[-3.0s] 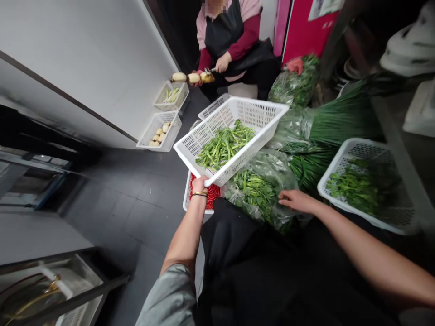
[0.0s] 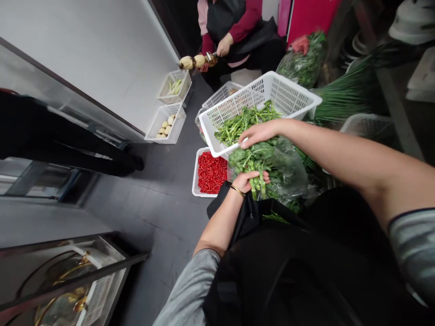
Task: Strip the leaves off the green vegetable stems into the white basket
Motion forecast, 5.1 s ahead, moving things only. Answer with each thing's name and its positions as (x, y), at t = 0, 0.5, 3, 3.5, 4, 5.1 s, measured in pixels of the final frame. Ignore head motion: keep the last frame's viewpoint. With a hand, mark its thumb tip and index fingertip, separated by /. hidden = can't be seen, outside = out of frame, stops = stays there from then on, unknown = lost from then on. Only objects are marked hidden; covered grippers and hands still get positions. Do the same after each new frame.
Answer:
small bunch of thick leafy green stems: (256, 170) (257, 167) hidden (261, 184) (264, 180) (261, 180)
left hand: (259, 173)/(264, 174) (264, 161)/(262, 162) unknown
right hand: (243, 143)/(245, 139) (257, 162)/(263, 164) unknown

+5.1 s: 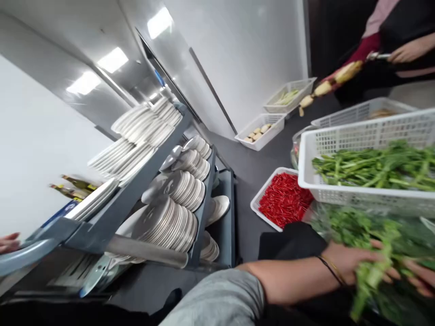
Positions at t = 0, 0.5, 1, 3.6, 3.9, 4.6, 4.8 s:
white perforated basket of trimmed green stems: (377, 163) (377, 163) (377, 163) (272, 188) (284, 183) stops
small bunch of thick leafy green stems: (377, 254) (333, 228) (311, 231) (237, 217) (260, 219) (361, 254) (377, 280)
left hand: (398, 263)/(395, 265) (342, 228)/(356, 223) (313, 232)/(338, 232) (245, 214)/(240, 213) (268, 218)/(264, 221) (391, 269)/(395, 269) (401, 284)/(415, 286)

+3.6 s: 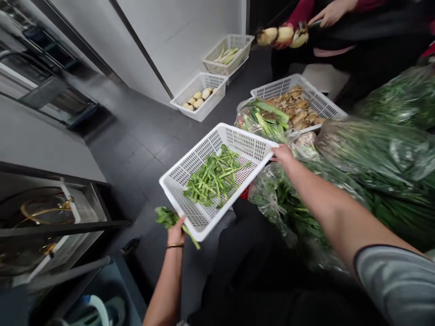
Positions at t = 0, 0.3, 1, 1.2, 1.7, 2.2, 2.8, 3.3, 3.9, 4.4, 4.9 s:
white perforated basket of trimmed green stems: (217, 177) (229, 167) (232, 175) stops
small bunch of thick leafy green stems: (178, 224) (206, 214) (333, 277) (338, 292) (340, 283) (331, 274) (325, 295) (341, 317) (288, 259) (331, 311) (297, 270)
left hand: (188, 217)/(182, 215) (214, 210)/(210, 214) (373, 301)/(367, 291) (364, 298)/(364, 287) (365, 303)/(344, 273) (337, 275)/(327, 265) (348, 296)/(341, 293) (347, 303)/outside (304, 247)/(310, 262) (361, 325)/(334, 294) (320, 270)/(303, 252)
right hand: (269, 147)/(269, 143) (276, 167)/(279, 159) (363, 272)/(353, 258) (406, 293)/(379, 272) (380, 298)/(363, 291) (343, 317)/(352, 318) outside/(349, 316) outside/(365, 298) (340, 301)/(343, 300) (366, 292)/(361, 298) (362, 301)/(345, 269)

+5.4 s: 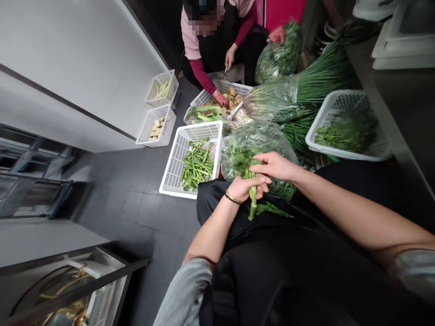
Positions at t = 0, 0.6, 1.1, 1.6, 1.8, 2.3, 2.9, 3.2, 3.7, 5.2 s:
small bunch of thick leafy green stems: (251, 183) (256, 179) (258, 182) (181, 159) (238, 173) (249, 172) (254, 168) (247, 168) (251, 168) (264, 175)
left hand: (262, 176)/(267, 178) (259, 175)/(258, 173) (260, 178)/(265, 177) (201, 157)/(201, 155) (244, 180)/(251, 177) (246, 163)/(258, 179) (261, 171)/(257, 174) (248, 166)/(250, 170) (250, 171)/(257, 179) (257, 175)/(269, 187)
right hand: (252, 167)/(255, 169) (263, 178)/(272, 185) (275, 167)/(279, 174) (270, 184)/(271, 180) (250, 172)/(248, 170) (252, 175)/(257, 179) (256, 169)/(263, 179) (281, 192)/(287, 190) (260, 169)/(261, 173) (265, 177)/(273, 182)

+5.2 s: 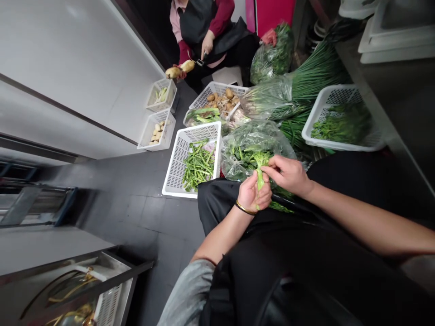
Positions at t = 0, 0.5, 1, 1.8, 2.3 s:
small bunch of thick leafy green stems: (260, 169) (201, 167) hidden hidden hidden
handful of leafy green stems: hidden (255, 157) (255, 157) (256, 153) (256, 143)
left hand: (254, 170)/(266, 180) (200, 158)/(203, 159) (255, 179)/(254, 177) (245, 170)/(245, 169) (244, 169)/(243, 168)
right hand: (261, 170)/(269, 175) (279, 178)/(282, 176) (251, 170)/(247, 158) (263, 156)/(260, 141) (266, 139)/(261, 138)

